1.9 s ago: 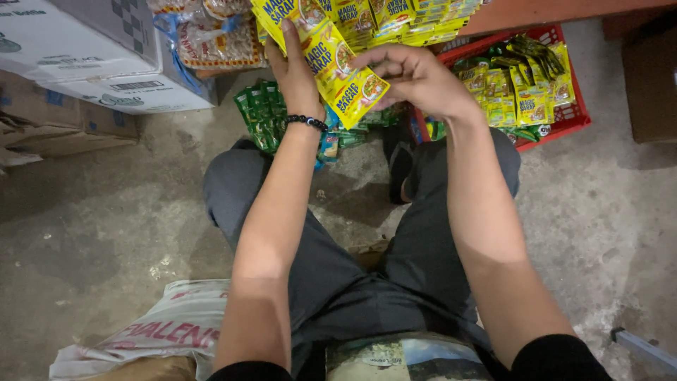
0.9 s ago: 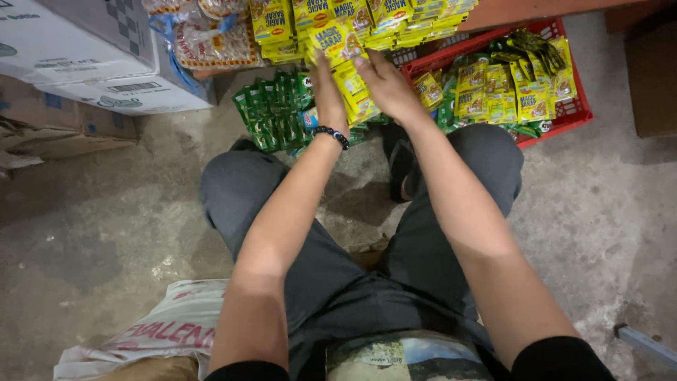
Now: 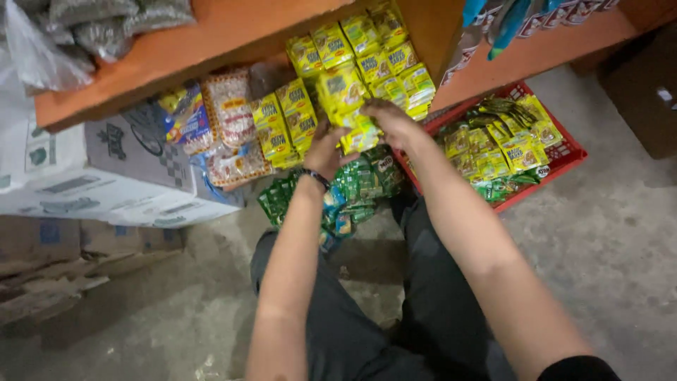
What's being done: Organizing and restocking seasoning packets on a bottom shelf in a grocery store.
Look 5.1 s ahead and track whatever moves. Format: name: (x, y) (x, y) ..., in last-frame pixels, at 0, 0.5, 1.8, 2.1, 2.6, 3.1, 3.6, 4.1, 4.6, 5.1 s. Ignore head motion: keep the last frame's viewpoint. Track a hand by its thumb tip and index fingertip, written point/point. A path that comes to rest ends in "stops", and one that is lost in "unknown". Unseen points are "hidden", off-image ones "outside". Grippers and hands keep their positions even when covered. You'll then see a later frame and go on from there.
yellow Magic Sarap sachet strip: (349, 106) (348, 99) (335, 108) (333, 105) (334, 106) (348, 98) stops
yellow Magic Sarap sachet strip: (476, 153) (476, 153) (476, 153) (476, 153) (476, 153) (476, 153) (476, 153) (494, 163) (493, 161) (471, 135)
left hand: (348, 130)/(333, 116) (348, 126)/(339, 122) (337, 142)/(341, 140) (333, 143)/(343, 142) (333, 145)/(343, 142) (350, 148)/(352, 149) (430, 176)/(426, 176) (466, 178)/(458, 173) (481, 169)/(464, 171) (458, 144)/(462, 112)
right hand: (361, 107)/(358, 99) (359, 101)/(356, 94) (350, 107)/(349, 87) (341, 117)/(334, 97) (341, 123)/(334, 102) (365, 121)/(360, 112) (480, 204)/(476, 194) (506, 186)/(507, 175) (485, 193)/(483, 184) (491, 157)/(503, 115)

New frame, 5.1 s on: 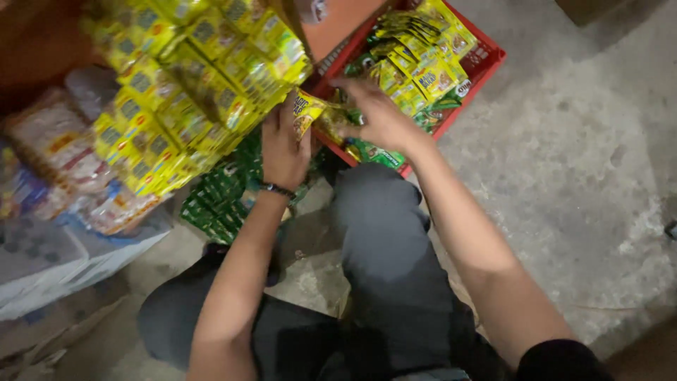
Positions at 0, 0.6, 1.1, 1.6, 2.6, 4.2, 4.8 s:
yellow Magic Sarap sachet strip: (315, 111) (214, 182) (200, 168) (191, 181) (159, 194) (157, 236) (181, 213)
left hand: (307, 125)/(291, 91) (149, 203)/(109, 168) (160, 187)/(167, 162) (155, 196)/(154, 171) (127, 207)/(128, 184) unknown
right hand: (340, 134)/(332, 81) (234, 193)/(218, 170) (177, 167)/(163, 155) (159, 180)/(156, 171) (136, 206)/(154, 192) (234, 242)/(217, 232) (269, 244)/(244, 234)

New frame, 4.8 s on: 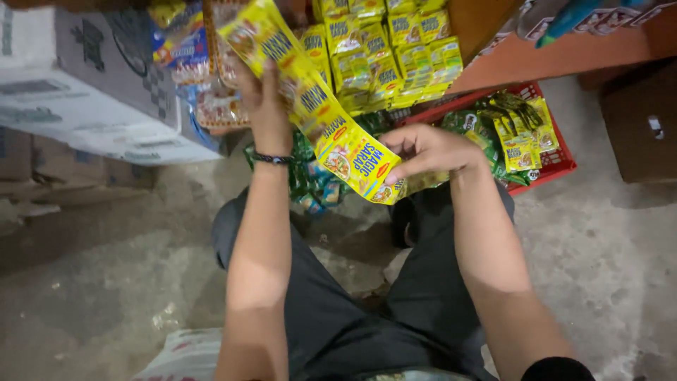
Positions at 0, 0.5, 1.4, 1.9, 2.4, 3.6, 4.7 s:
yellow Magic Sarap sachet strip: (323, 119) (361, 99) (385, 92) (378, 87) (342, 80) (285, 102) (337, 92)
left hand: (267, 66)/(236, 47) (332, 77)/(329, 56) (358, 97)/(364, 82) (368, 100)/(364, 84) (323, 80)/(319, 63) (216, 67)/(206, 55) (306, 72)/(286, 47)
right hand: (390, 183)/(368, 165) (390, 120)/(403, 119) (400, 88)/(403, 62) (392, 79)/(400, 59) (364, 93)/(374, 69) (353, 172)/(339, 155) (384, 139)/(381, 128)

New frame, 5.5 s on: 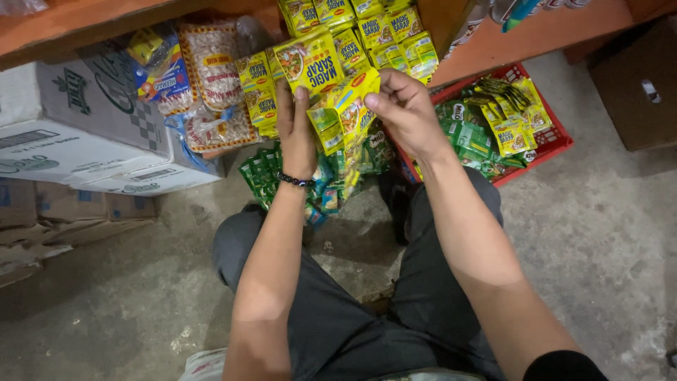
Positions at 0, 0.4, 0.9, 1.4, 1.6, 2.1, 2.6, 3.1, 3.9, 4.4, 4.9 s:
yellow Magic Sarap sachet strip: (333, 97) (341, 97) (347, 112) (352, 116) (351, 113) (338, 106) (333, 100) (329, 100) (284, 104) (275, 112) (268, 112)
left hand: (300, 92)/(288, 75) (304, 97)/(300, 80) (315, 103)/(317, 85) (323, 107)/(335, 96) (321, 108)/(327, 96) (340, 111)/(314, 94) (334, 104)/(310, 85) (323, 106)/(300, 91) (244, 85)/(234, 77) (211, 91)/(197, 87) (198, 94)/(190, 83)
right hand: (369, 99)/(363, 87) (365, 94)/(359, 72) (361, 89)/(361, 58) (354, 90)/(366, 65) (353, 88)/(369, 61) (352, 84)/(355, 68) (347, 88)/(351, 84) (339, 90)/(350, 83) (332, 148)/(328, 140) (351, 173)/(339, 156) (363, 174)/(345, 151)

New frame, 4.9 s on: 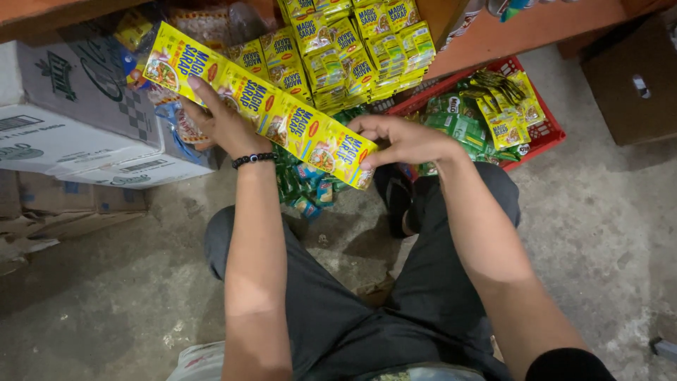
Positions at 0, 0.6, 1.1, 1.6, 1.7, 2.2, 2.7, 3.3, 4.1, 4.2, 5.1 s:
yellow Magic Sarap sachet strip: (264, 106) (297, 101) (323, 97) (348, 102) (350, 106) (354, 112) (352, 115) (349, 125) (378, 71) (382, 70) (382, 49)
left hand: (192, 87)/(183, 76) (239, 77)/(208, 72) (283, 81)/(259, 66) (316, 95)/(310, 82) (321, 99)/(317, 87) (324, 106)/(328, 95) (321, 108)/(326, 99) (325, 110)/(329, 106) (369, 89)/(356, 71) (376, 86)/(362, 69) (390, 65)/(375, 61)
right hand: (361, 169)/(343, 146) (366, 137)/(369, 127) (370, 108)/(360, 90) (370, 89)/(363, 59) (367, 89)/(363, 55) (361, 90)/(366, 58) (356, 94)/(364, 70) (356, 109)/(350, 109) (400, 74)/(395, 73) (406, 71)/(402, 71) (411, 58)/(411, 52)

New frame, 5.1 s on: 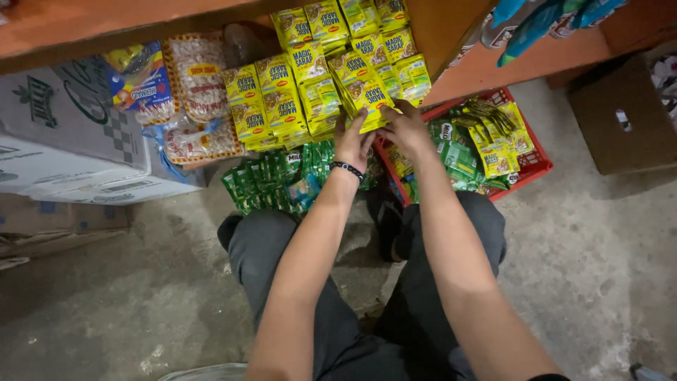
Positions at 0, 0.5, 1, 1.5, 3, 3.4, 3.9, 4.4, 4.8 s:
yellow Magic Sarap sachet strip: (360, 90) (360, 79) (360, 71) (427, 82) stops
left hand: (364, 112)/(351, 105) (361, 116)/(349, 113) (356, 121)/(345, 113) (352, 125)/(344, 114) (431, 125)/(428, 114) (453, 118)/(447, 110) (425, 134)/(419, 124) (408, 178)/(403, 179) (410, 204)/(407, 200)
right hand: (385, 107)/(386, 99) (379, 104)/(384, 100) (376, 104)/(380, 99) (377, 111)/(380, 101) (485, 154)/(490, 133) (590, 181)/(595, 158) (509, 198)/(508, 181) (439, 185)/(438, 181) (421, 191)/(426, 190)

